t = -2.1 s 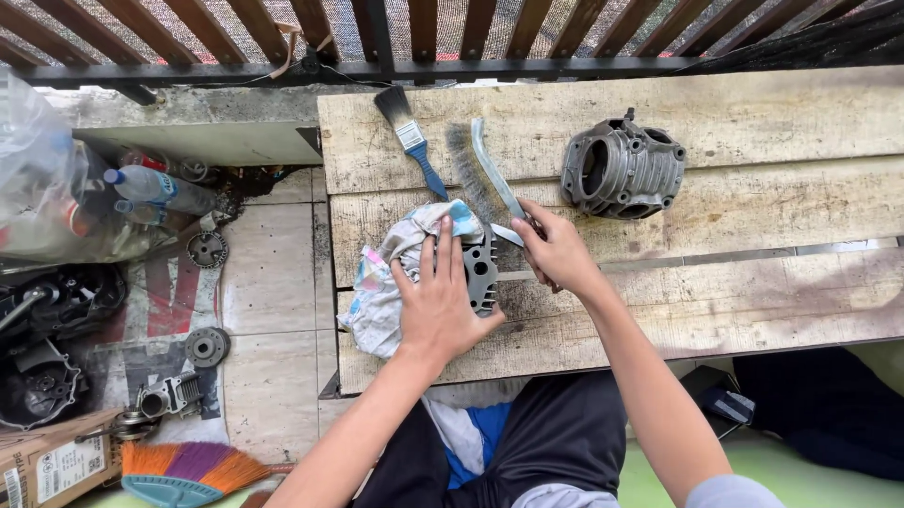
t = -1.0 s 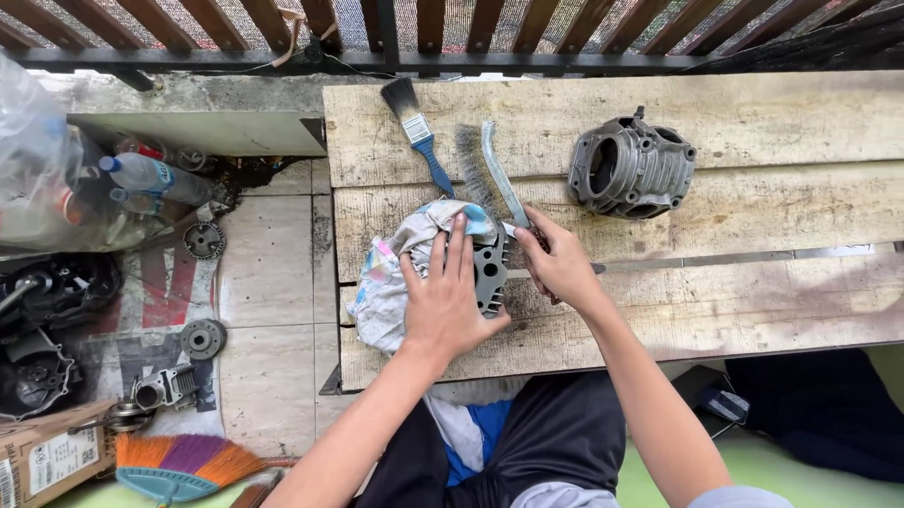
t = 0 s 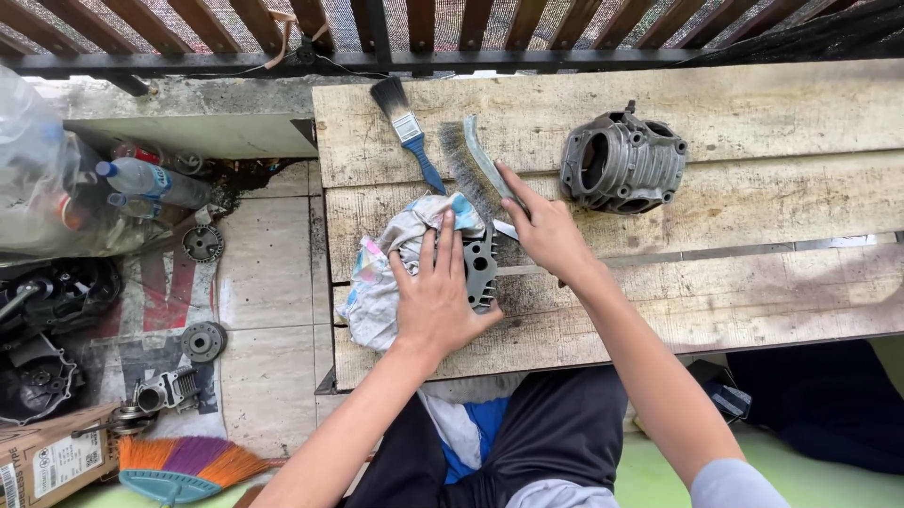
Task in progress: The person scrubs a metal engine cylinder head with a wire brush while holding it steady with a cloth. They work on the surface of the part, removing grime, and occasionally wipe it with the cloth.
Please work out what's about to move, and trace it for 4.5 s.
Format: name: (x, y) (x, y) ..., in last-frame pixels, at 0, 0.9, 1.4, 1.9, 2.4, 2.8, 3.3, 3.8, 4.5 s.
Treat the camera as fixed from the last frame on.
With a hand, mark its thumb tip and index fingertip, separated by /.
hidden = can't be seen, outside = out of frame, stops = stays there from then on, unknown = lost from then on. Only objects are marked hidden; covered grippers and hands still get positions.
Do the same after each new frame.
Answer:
wire brush with red handle: (496, 183) (496, 186) (529, 237) (539, 249) (500, 179) (537, 247) (483, 174) (534, 239) (543, 252)
right hand: (506, 201)/(500, 159) (506, 203)/(495, 168) (537, 258)/(535, 221) (546, 273)/(539, 232) (504, 204)/(499, 160) (554, 274)/(540, 226) (492, 198)/(479, 155) (545, 269)/(535, 223) (557, 278)/(547, 237)

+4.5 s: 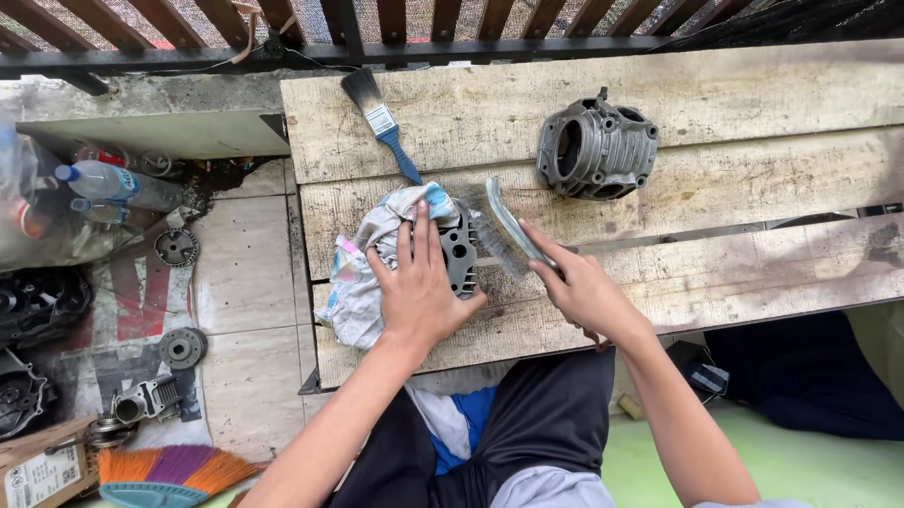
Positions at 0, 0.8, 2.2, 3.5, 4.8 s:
wire brush with red handle: (520, 241) (508, 232) (463, 166) (526, 299) (480, 182)
left hand: (480, 289)/(429, 221) (476, 290)/(431, 222) (480, 287)/(434, 220) (492, 287)/(459, 221) (483, 294)/(446, 225)
right hand: (534, 267)/(524, 226) (526, 264)/(517, 216) (470, 190)/(464, 150) (523, 322)/(537, 290) (485, 196)/(473, 156)

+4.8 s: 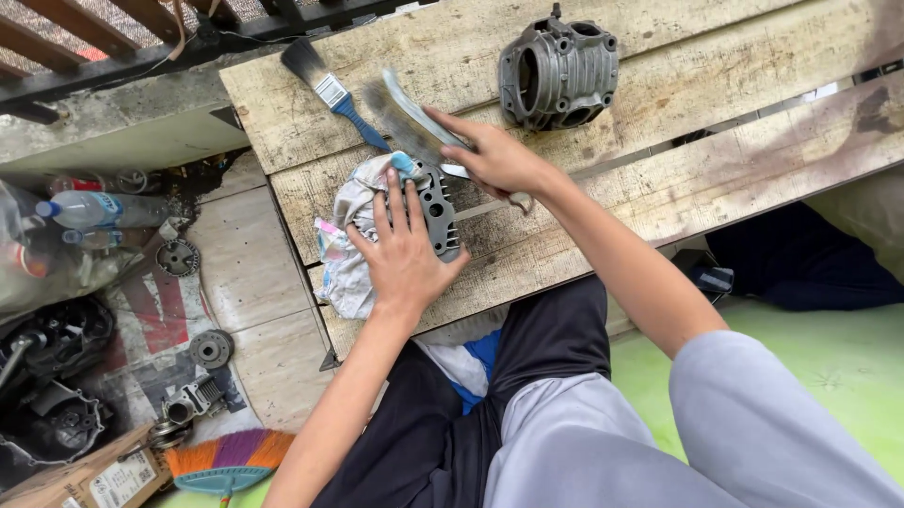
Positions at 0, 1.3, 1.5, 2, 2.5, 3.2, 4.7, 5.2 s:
wire brush with red handle: (434, 133) (467, 170) (409, 123) (467, 181) (451, 150) (419, 151) (484, 195) (472, 178)
left hand: (462, 248)/(410, 184) (461, 251)/(410, 185) (460, 254)/(409, 187) (459, 256)/(410, 190) (465, 259)/(415, 193) (476, 259)/(412, 194) stops
right hand: (442, 146)/(421, 107) (482, 193)/(466, 144) (426, 146)/(404, 105) (477, 205)/(461, 159) (452, 172)/(444, 132) (437, 169)/(417, 120) (492, 217)/(482, 166) (485, 196)/(469, 150)

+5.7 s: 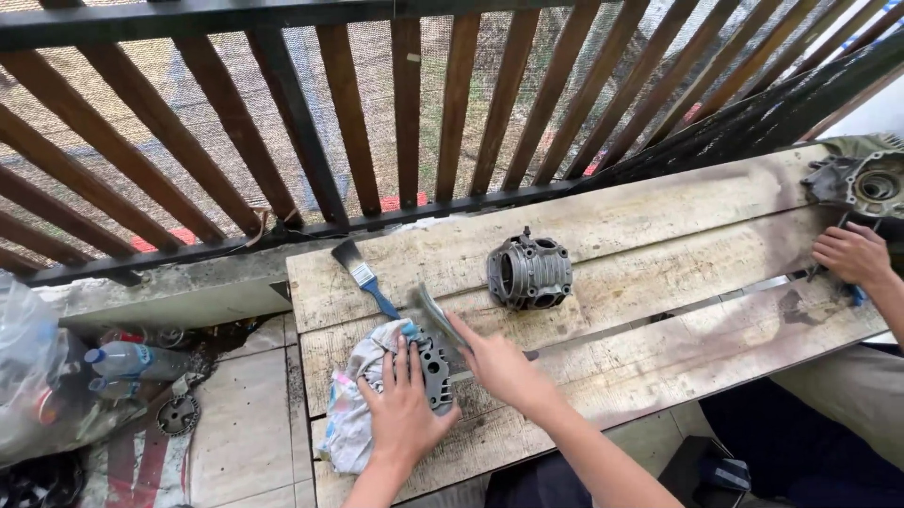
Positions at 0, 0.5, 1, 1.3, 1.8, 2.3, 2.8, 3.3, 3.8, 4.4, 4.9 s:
wire brush with red handle: (446, 330) (415, 304) (468, 345) (471, 352) (448, 321) (454, 301) (444, 298) (434, 291) (470, 312) (434, 271) (433, 280)
left hand: (459, 403)/(408, 345) (461, 396)/(410, 343) (461, 397)/(409, 342) (464, 401)/(410, 345) (464, 388)/(419, 329) (459, 390)/(415, 331) (455, 393)/(412, 338) (460, 394)/(416, 335) (462, 383)/(414, 323) (459, 378)/(410, 329) (454, 378)/(410, 328)
right hand: (463, 348)/(450, 309) (427, 316)/(416, 282) (479, 360)/(469, 319) (481, 365)/(468, 327) (465, 337)/(443, 307) (463, 326)/(446, 296) (446, 312)/(437, 285) (436, 310)/(428, 285) (487, 335)/(470, 307) (455, 287)/(437, 262) (444, 298)/(427, 270)

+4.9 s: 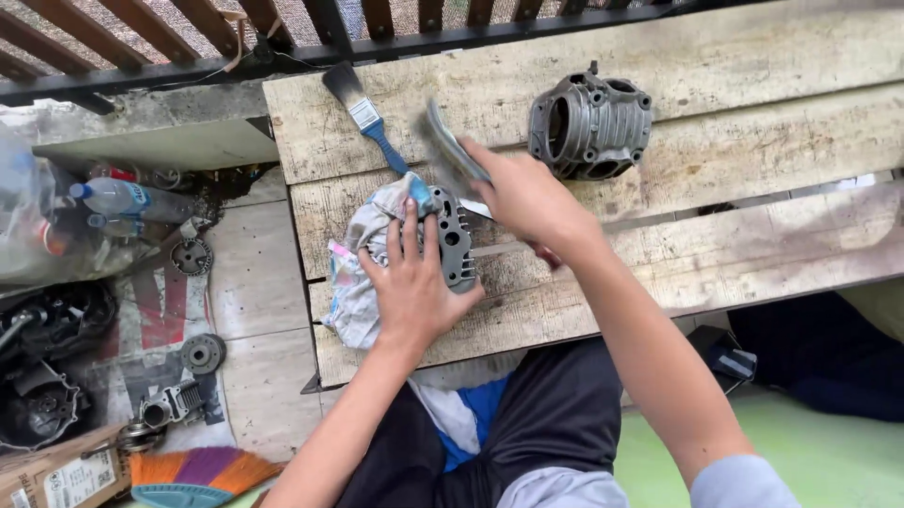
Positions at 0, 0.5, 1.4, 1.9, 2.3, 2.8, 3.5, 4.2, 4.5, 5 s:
wire brush with red handle: (465, 161) (466, 168) (479, 209) (449, 158) (494, 211) (509, 225) (510, 228) (504, 221) (452, 174) (514, 246)
right hand: (476, 188)/(458, 146) (466, 193)/(461, 159) (482, 238)/(472, 180) (450, 185)/(444, 127) (494, 243)/(488, 189) (515, 254)/(507, 207) (512, 256)/(505, 209) (513, 242)/(507, 195) (459, 199)/(446, 150) (524, 268)/(512, 226)

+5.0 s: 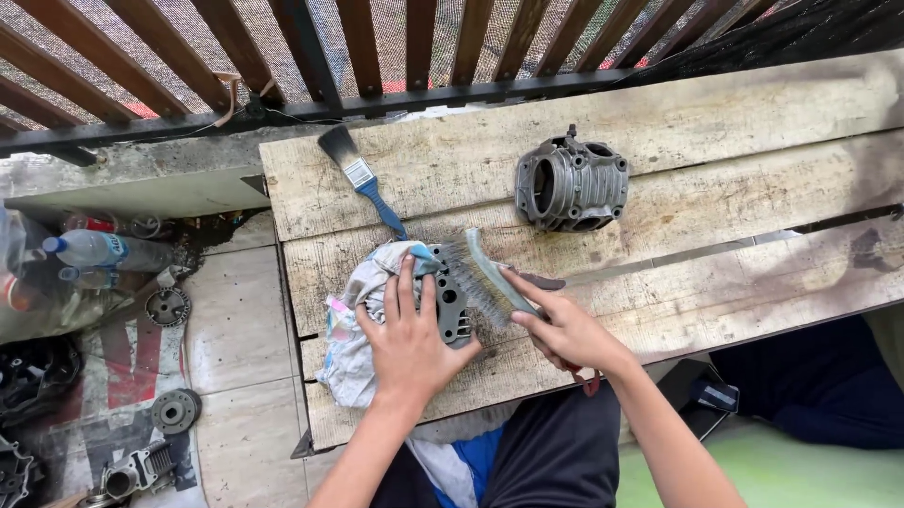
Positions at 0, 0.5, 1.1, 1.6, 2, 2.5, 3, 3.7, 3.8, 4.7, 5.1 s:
wire brush with red handle: (508, 292) (458, 218) (466, 231) (516, 266) (438, 211) (511, 263) (477, 238) (471, 230) (477, 235) (442, 211) (490, 233)
left hand: (472, 335)/(429, 278) (472, 335)/(429, 275) (482, 334)/(430, 277) (483, 337)/(430, 276) (482, 335)/(430, 276) (479, 334)/(434, 260) (477, 332)/(422, 266) stops
right hand: (520, 313)/(506, 272) (461, 237)/(452, 193) (465, 251)/(458, 206) (524, 287)/(517, 244) (445, 230)/(430, 188) (517, 287)/(510, 240) (479, 254)/(474, 211) (486, 241)/(466, 213) (489, 250)/(474, 218) (461, 227)/(448, 197) (513, 247)/(501, 216)

